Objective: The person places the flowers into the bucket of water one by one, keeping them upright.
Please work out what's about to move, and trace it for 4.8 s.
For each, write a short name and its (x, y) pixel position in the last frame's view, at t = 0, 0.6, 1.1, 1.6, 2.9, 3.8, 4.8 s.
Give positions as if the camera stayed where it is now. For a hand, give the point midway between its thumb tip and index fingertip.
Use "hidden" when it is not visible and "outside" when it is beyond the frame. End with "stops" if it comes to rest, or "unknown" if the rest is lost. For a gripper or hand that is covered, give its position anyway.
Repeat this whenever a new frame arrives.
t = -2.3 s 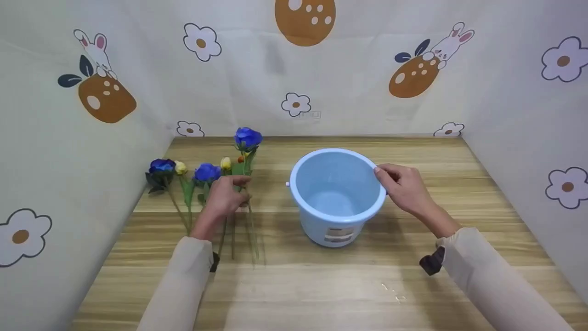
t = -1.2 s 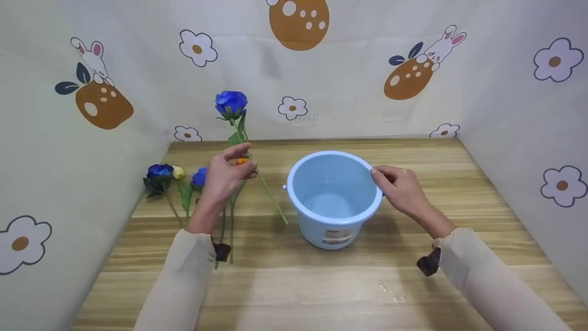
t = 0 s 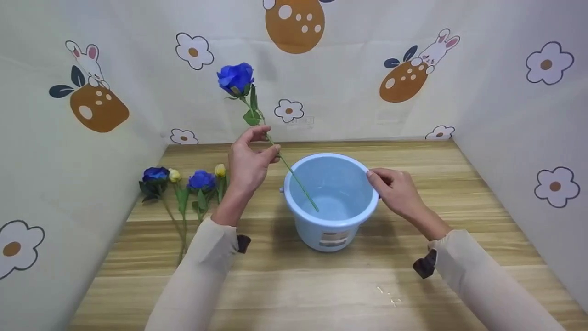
blue rose: (265, 124) (276, 126) (290, 129) (313, 135) (348, 150) (353, 160) (353, 167)
left hand: (272, 140) (286, 143) (300, 149) (319, 157) (345, 171) (349, 182) (349, 189)

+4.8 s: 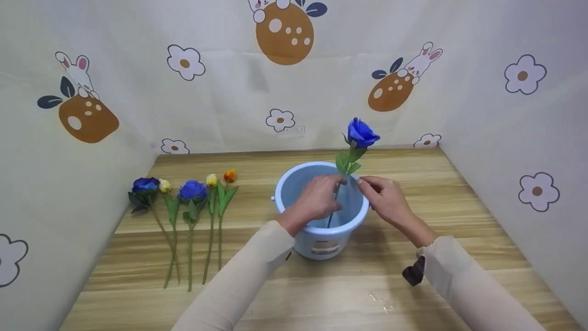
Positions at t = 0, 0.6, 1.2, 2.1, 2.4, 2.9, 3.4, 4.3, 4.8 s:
left hand: (340, 197) (341, 197) (332, 193) (283, 174) (275, 177) (262, 184) (247, 192) (231, 203) (222, 212)

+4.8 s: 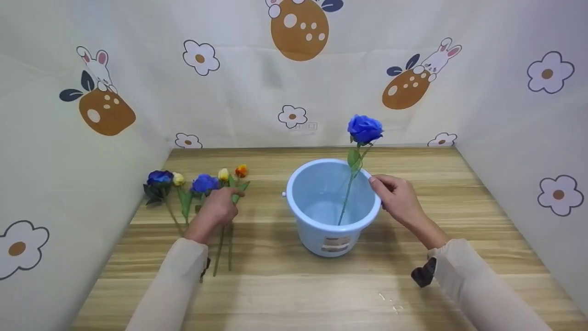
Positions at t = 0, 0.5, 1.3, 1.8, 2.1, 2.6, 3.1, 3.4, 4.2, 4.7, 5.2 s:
orange-yellow tulip: (232, 207) (232, 207) (232, 207) (233, 206) (234, 205) (233, 206) (237, 203) (239, 195) (248, 176) (251, 168) (251, 156)
left hand: (233, 206) (232, 213) (230, 226) (229, 226) (229, 225) (227, 226) (235, 216) (239, 209) (250, 195) (254, 187) (256, 177)

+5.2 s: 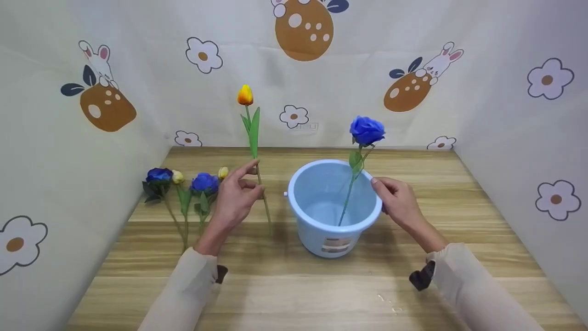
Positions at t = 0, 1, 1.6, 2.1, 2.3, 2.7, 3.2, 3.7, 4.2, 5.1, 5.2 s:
orange-yellow tulip: (254, 154) (264, 132) (277, 126) (287, 128) (293, 130) (302, 133) (313, 140) (324, 148) (328, 156) (338, 164) (338, 164)
left hand: (258, 176) (269, 152) (283, 147) (295, 149) (301, 151) (309, 155) (319, 161) (327, 170) (329, 178) (334, 185) (335, 185)

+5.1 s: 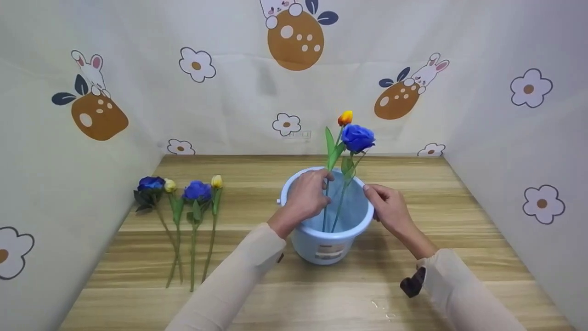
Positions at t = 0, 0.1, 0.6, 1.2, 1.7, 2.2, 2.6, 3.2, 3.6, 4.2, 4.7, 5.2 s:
left hand: (327, 192) (327, 192) (328, 196) (330, 198) (329, 203) (318, 184) (295, 173) (268, 173) (255, 178) (237, 192) (225, 204) (217, 215)

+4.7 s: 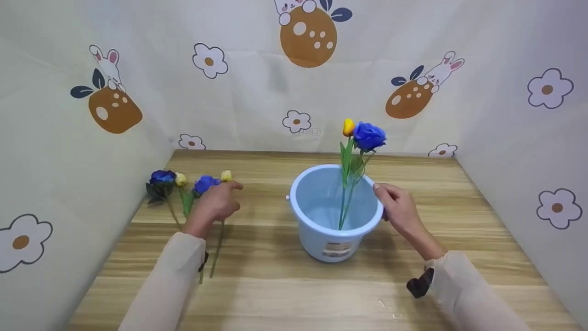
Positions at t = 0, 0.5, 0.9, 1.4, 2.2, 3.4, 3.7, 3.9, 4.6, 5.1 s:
pale yellow tulip: (224, 209) (224, 209) (224, 209) (224, 209) (222, 207) (242, 179) (248, 167) (250, 161) (256, 146) (263, 139)
left hand: (234, 199) (227, 209) (223, 220) (220, 231) (223, 229) (245, 192) (252, 180) (254, 174) (263, 159) (271, 153)

